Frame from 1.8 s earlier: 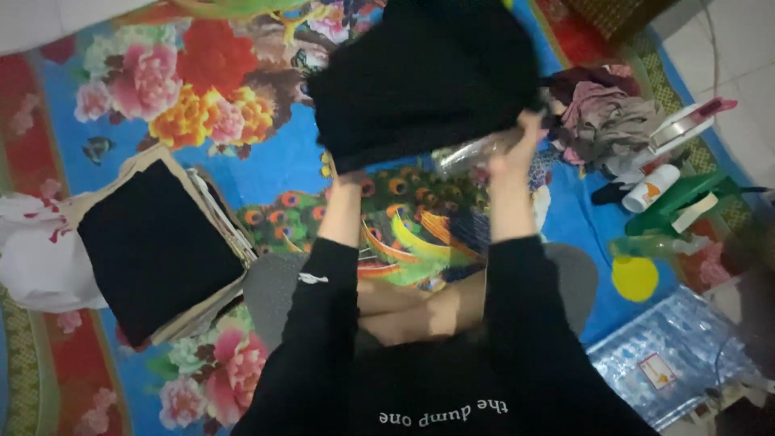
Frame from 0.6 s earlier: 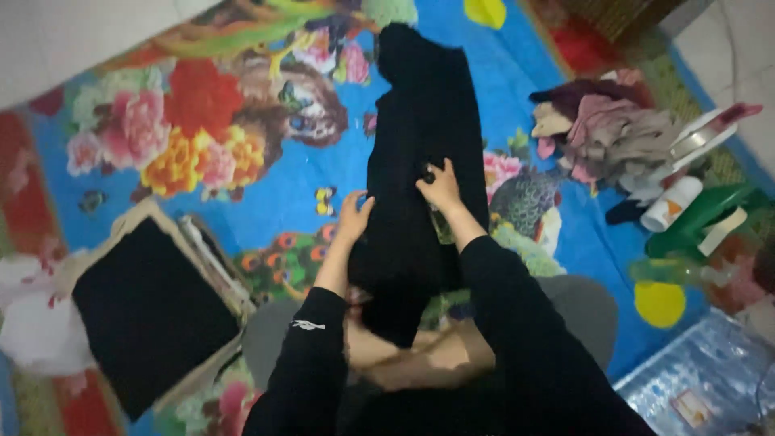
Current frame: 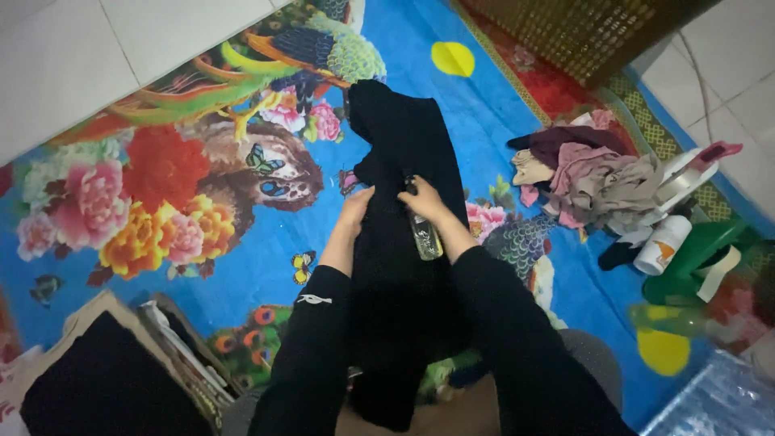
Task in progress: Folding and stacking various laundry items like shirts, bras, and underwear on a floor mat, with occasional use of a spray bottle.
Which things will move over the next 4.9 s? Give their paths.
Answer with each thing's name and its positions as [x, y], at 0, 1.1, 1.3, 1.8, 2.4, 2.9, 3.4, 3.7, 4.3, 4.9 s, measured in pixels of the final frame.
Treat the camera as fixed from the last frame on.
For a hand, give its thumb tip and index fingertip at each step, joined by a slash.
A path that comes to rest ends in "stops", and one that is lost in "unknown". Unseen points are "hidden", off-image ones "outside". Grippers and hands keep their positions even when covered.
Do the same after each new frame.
black garment: [400, 230] [412, 244] [412, 234] [429, 267] [435, 270] [444, 278] [452, 283] [449, 283] [442, 273] [436, 280]
small clear spray bottle with black nozzle: [423, 230] [428, 353] [444, 339] [426, 408] [440, 428] [438, 423] [441, 434] [442, 435] [436, 422] [547, 344]
left hand: [368, 187]/[369, 189] [370, 319]/[342, 307] [371, 321]/[363, 311] [415, 347]/[401, 325] [439, 367]/[419, 344] [451, 388]/[431, 362] [452, 397]/[432, 369] [453, 398]/[432, 371] [448, 382]/[426, 356] [418, 334]/[393, 322]
right hand: [401, 193]/[411, 180] [420, 301]/[436, 289] [438, 294]/[458, 275] [400, 359]/[413, 318] [422, 380]/[440, 341] [427, 379]/[444, 343] [427, 388]/[443, 353] [428, 387]/[444, 352] [428, 368]/[442, 336] [534, 320]/[560, 312]

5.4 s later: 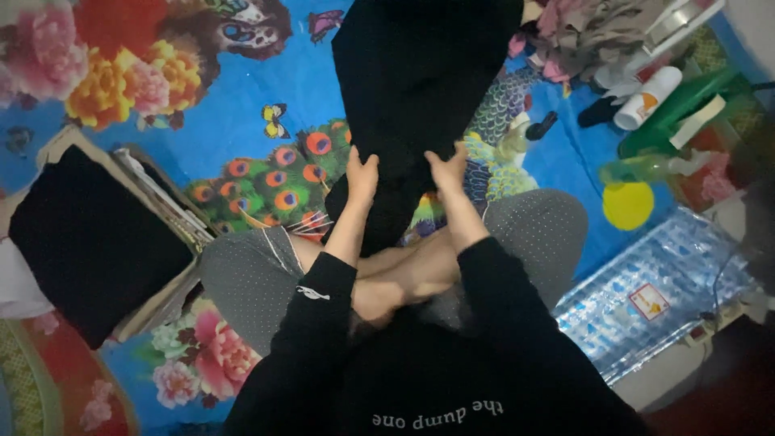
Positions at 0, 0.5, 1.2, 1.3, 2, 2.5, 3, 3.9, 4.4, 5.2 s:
black garment: [412, 91] [394, 107] [372, 104] [373, 114] [361, 171] [358, 170] [353, 148] [345, 125] [362, 171] [358, 151]
left hand: [375, 156]/[360, 141] [327, 156]/[316, 147] [356, 101]/[335, 94] [365, 92]/[327, 85] [351, 136]/[367, 93] [308, 150]/[314, 97] [283, 133]/[266, 119] [237, 71]/[216, 57] [299, 96]/[296, 91] [300, 164]/[294, 164]
right hand: [425, 153]/[456, 142] [372, 196]/[383, 199] [382, 124]/[376, 102] [368, 155]/[360, 135] [387, 131]/[392, 101] [427, 111]/[427, 100] [463, 64]/[491, 63] [451, 21]/outside [438, 130]/[446, 99] [416, 112]/[429, 97]

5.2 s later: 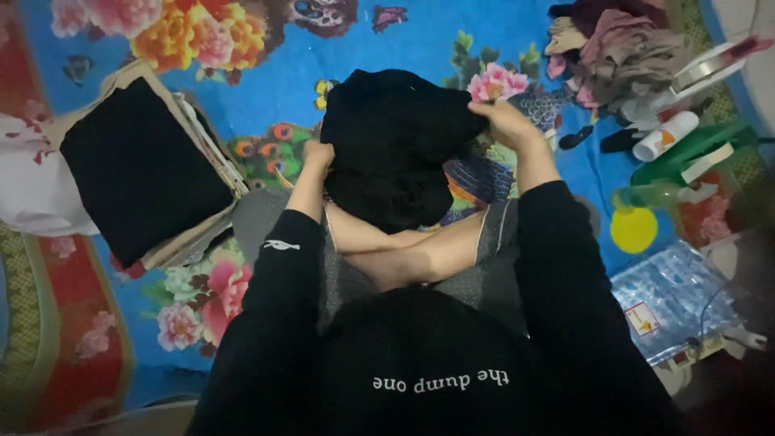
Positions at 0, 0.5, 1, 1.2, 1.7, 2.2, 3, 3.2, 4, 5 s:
black garment: [394, 139] [395, 142] [425, 90] [416, 130] [411, 139] [412, 132] [414, 138] [417, 135] [415, 123] [417, 130]
left hand: [332, 145]/[325, 146] [355, 153]/[344, 167] [253, 13]/outside [295, 87]/[296, 94] [291, 141]/[283, 138] [333, 138]/[320, 154] [336, 133]/[334, 134] [318, 117]/[311, 121] [297, 103]/[301, 113] [277, 117]/[273, 125]
right hand: [461, 104]/[472, 97] [507, 90]/[504, 83] [663, 12]/outside [533, 92]/[538, 85] [527, 112]/[538, 107] [502, 111]/[519, 123] [503, 116]/[508, 116] [539, 87]/[542, 85] [557, 72]/[550, 72] [575, 74]/[582, 71]

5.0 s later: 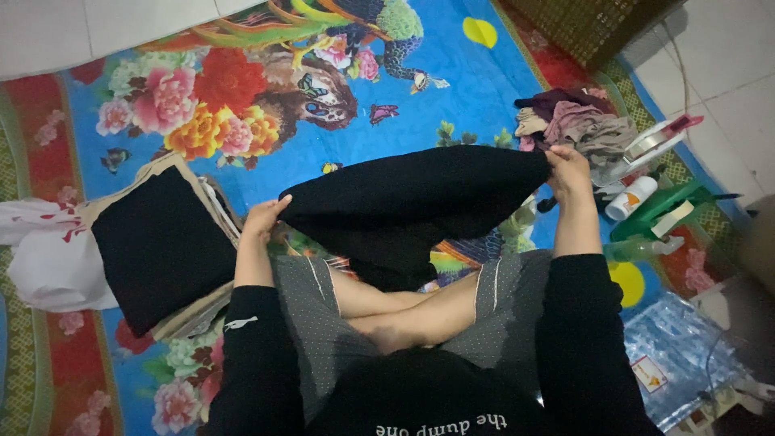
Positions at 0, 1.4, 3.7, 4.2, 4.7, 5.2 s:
black garment: [412, 203] [408, 196] hidden [430, 140] [410, 161] [391, 181]
left hand: [286, 198]/[281, 205] [257, 151]/[265, 149] unknown
right hand: [546, 151]/[552, 148] [584, 120]/[579, 116] unknown

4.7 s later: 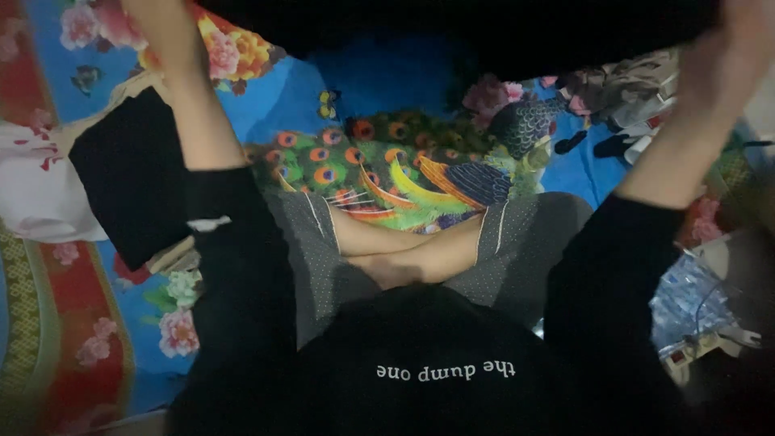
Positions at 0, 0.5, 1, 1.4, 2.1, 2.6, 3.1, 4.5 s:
black garment: [425, 81] [401, 104] [416, 96] [414, 97] [439, 93] [400, 122] [438, 116] [434, 149]

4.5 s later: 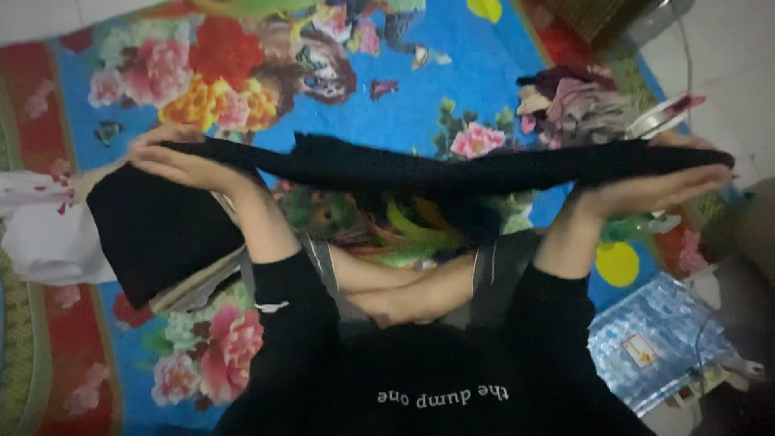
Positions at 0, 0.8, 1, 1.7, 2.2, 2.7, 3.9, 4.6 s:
black garment: [418, 170] [414, 198] [413, 194] [391, 141] [403, 138] [433, 137] [403, 126] [409, 129]
left hand: [167, 140]/[185, 126] [392, 83]/[409, 87] [389, 72]/[413, 93] [318, 36]/[348, 48] [283, 36]/[304, 45] [358, 110]/[349, 79] [365, 201]/[374, 198] [376, 166]/[370, 159]
right hand: [668, 148]/[699, 142] [416, 86]/[438, 54] [413, 98]/[432, 90] [400, 182]/[418, 165] [481, 126]/[500, 120] [527, 80]/[565, 18] [464, 193]/[448, 181] [462, 171]/[462, 165]

